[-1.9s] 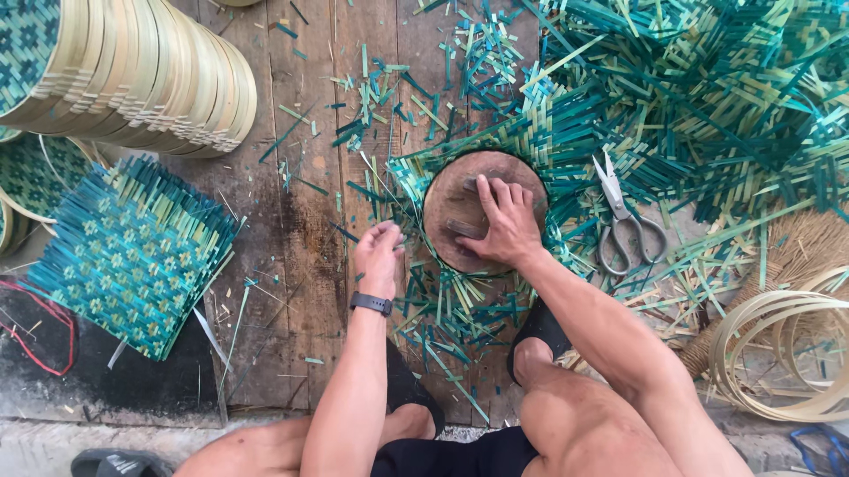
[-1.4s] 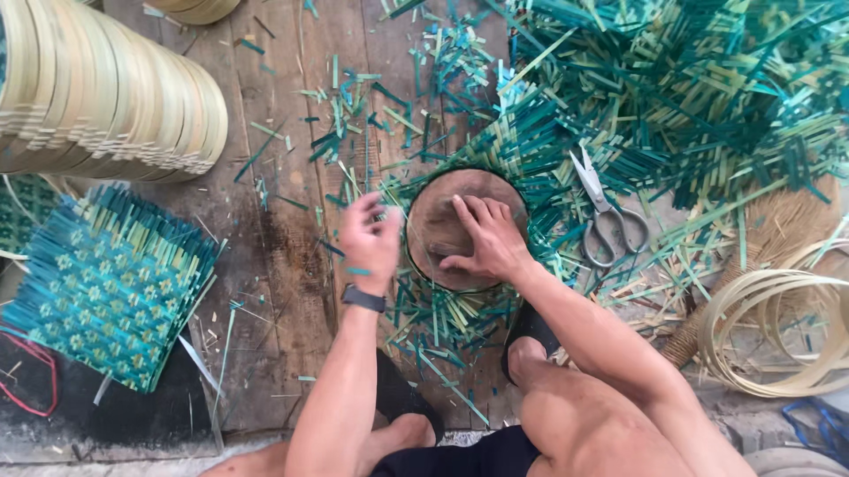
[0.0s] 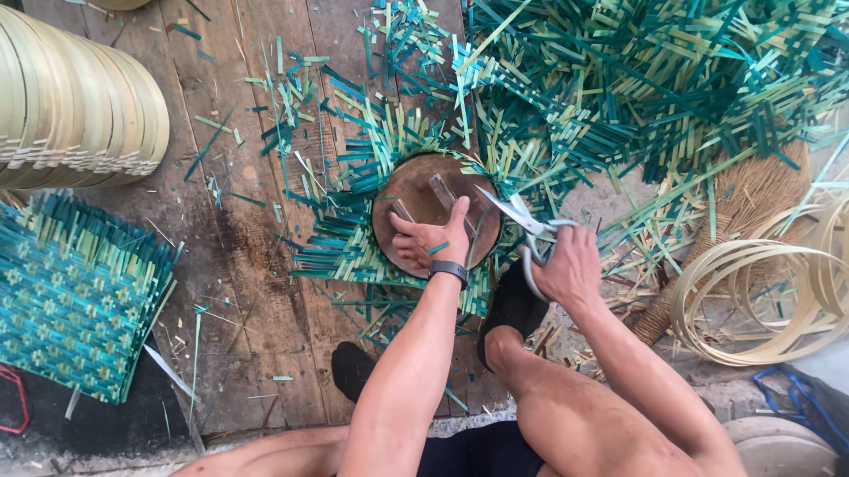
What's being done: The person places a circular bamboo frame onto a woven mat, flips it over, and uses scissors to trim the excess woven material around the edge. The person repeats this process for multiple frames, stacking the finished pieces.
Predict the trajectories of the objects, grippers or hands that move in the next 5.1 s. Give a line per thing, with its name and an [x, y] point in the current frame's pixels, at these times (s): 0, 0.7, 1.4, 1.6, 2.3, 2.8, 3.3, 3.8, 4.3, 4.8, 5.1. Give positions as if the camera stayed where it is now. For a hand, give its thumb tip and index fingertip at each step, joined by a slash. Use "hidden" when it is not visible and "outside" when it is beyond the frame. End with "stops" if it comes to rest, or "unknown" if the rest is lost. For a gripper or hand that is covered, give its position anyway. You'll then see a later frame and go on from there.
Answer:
metal scissors: [533, 229] [526, 195] [527, 182] [523, 178] [500, 181] [507, 187] [517, 188] [523, 184] [493, 191] [504, 190] [478, 188]
round wooden mold with two handles: [436, 216] [439, 217] [446, 222] [446, 226] [450, 235] [449, 240] [439, 243] [433, 240] [430, 247] stops
round bamboo frame with teal woven base: [436, 216] [439, 217] [446, 222] [446, 226] [450, 235] [449, 240] [439, 243] [433, 240] [430, 247] stops
left hand: [466, 200]/[386, 215] [471, 207]/[389, 215] [479, 229]/[404, 195] [476, 238]/[410, 192] [467, 263]/[434, 191] [454, 278]/[456, 200] [432, 284]/[468, 216] [448, 261]/[465, 222] [464, 260]/[424, 215] [452, 278]/[441, 217] [448, 281]/[444, 221]
right hand: [524, 252]/[561, 234] [535, 210]/[559, 194] [540, 197]/[561, 174] [549, 187]/[559, 170] [523, 199]/[544, 173] [532, 197]/[536, 180] [536, 197]/[537, 183] [533, 180]/[539, 166] [518, 201]/[532, 182] [522, 196]/[534, 180] [506, 198]/[518, 174]

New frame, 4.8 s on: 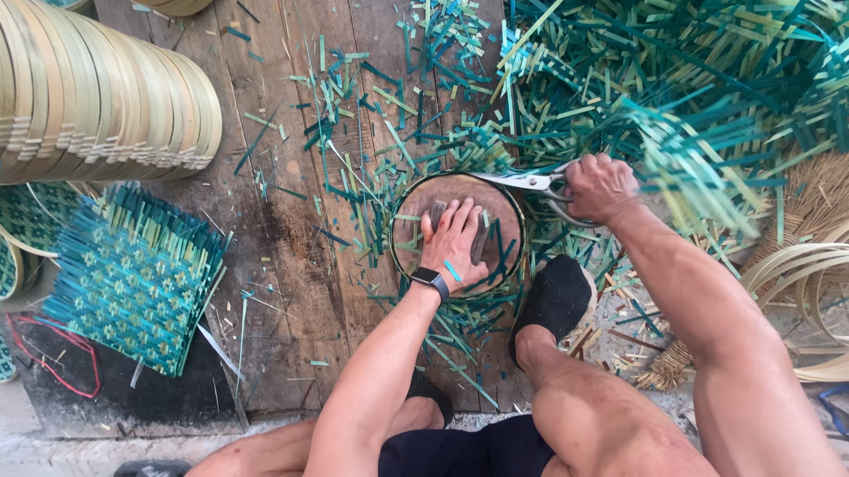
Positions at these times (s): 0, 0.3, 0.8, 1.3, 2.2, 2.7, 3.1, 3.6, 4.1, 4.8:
metal scissors: [541, 183] [515, 179] [515, 182] [525, 187] [510, 185] [606, 231] [738, 97] [606, 174] [608, 182] [608, 182]
round wooden mold with two handles: [458, 235] [459, 235] [456, 234] [457, 238] [454, 244] [458, 222] [459, 221] [476, 227] [486, 233] [470, 231]
round bamboo frame with teal woven base: [458, 235] [459, 235] [456, 234] [457, 238] [454, 244] [458, 222] [459, 221] [476, 227] [486, 233] [470, 231]
left hand: [483, 268]/[475, 206] [478, 271]/[478, 211] [473, 266]/[445, 201] [455, 276]/[470, 212] [435, 268]/[482, 233] [478, 254]/[447, 190] [483, 250]/[441, 189] [476, 173]/[472, 157] [505, 175]/[504, 170] [410, 215]/[402, 215]
right hand: [560, 190]/[574, 174] [544, 191]/[557, 167] [538, 199]/[559, 172] [552, 199]/[566, 175] [537, 196]/[546, 175] [602, 252]/[635, 257] [702, 117]/[765, 123] [588, 212]/[614, 192] [535, 220]/[543, 222] [528, 238]/[536, 227]

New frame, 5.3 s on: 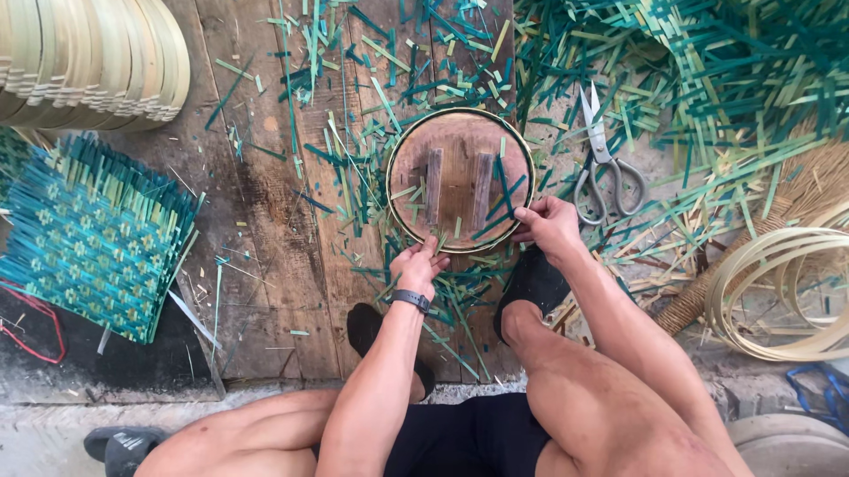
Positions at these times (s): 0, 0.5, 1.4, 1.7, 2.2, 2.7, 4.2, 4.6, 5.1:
round wooden mold with two handles: [460, 180] [468, 181] [594, 196] [519, 204] [484, 179] [478, 170] [457, 174] [445, 166] [445, 166]
round bamboo frame with teal woven base: [460, 180] [469, 180] [400, 97] hidden hidden hidden hidden hidden hidden
square teal woven mat: [101, 238] [101, 238] [101, 238] [101, 238] [101, 238] [101, 238] [188, 245] [95, 216] [146, 253]
square teal woven mat: hidden hidden hidden hidden hidden hidden hidden [153, 277] [230, 222]
left hand: [431, 237]/[432, 241] [414, 195]/[409, 198] [371, 174]/[375, 173] [465, 423]/[477, 384] unknown
right hand: [516, 211]/[525, 213] [476, 202]/[527, 165] [639, 220]/[603, 188] [577, 221]/[534, 197] [572, 175]/[541, 170] [551, 180]/[540, 171] [517, 195]/[511, 190] [538, 198]/[535, 199] [551, 196]/[548, 196]

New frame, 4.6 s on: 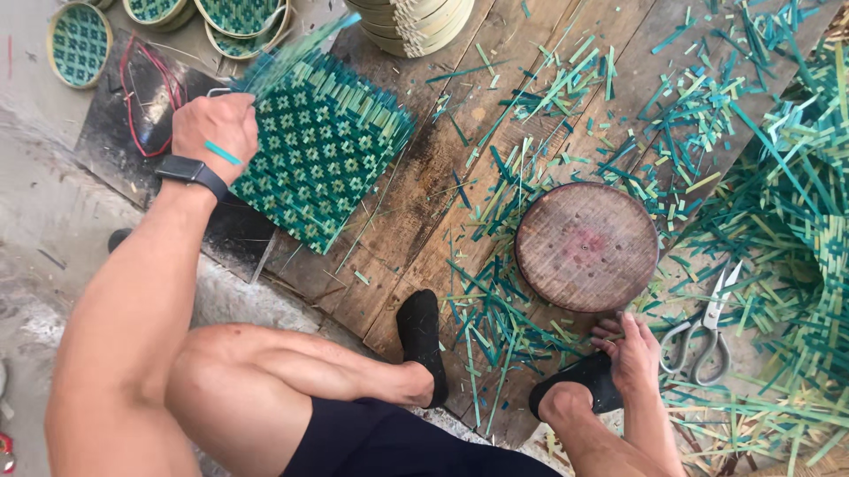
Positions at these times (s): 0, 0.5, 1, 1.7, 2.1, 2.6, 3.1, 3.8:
square teal woven mat: [279, 73] [280, 126] stops
square teal woven mat: [318, 152] [371, 154] [368, 155] [356, 81] [597, 262] [589, 241] [597, 239] [610, 238]
left hand: [256, 113]/[256, 107] [405, 229]/[378, 183] [418, 216]/[386, 182] [350, 124]/[344, 127] [564, 347]/[574, 335] [508, 226]/[504, 219] [518, 225]/[503, 193] [542, 302]/[534, 293]
right hand: [623, 315]/[616, 314] [637, 321]/[629, 319] [650, 323]/[651, 322] [637, 323]/[634, 324] [715, 316]/[686, 303] [642, 308]/[643, 300] [648, 303]/[649, 295] [669, 321]/[678, 316]

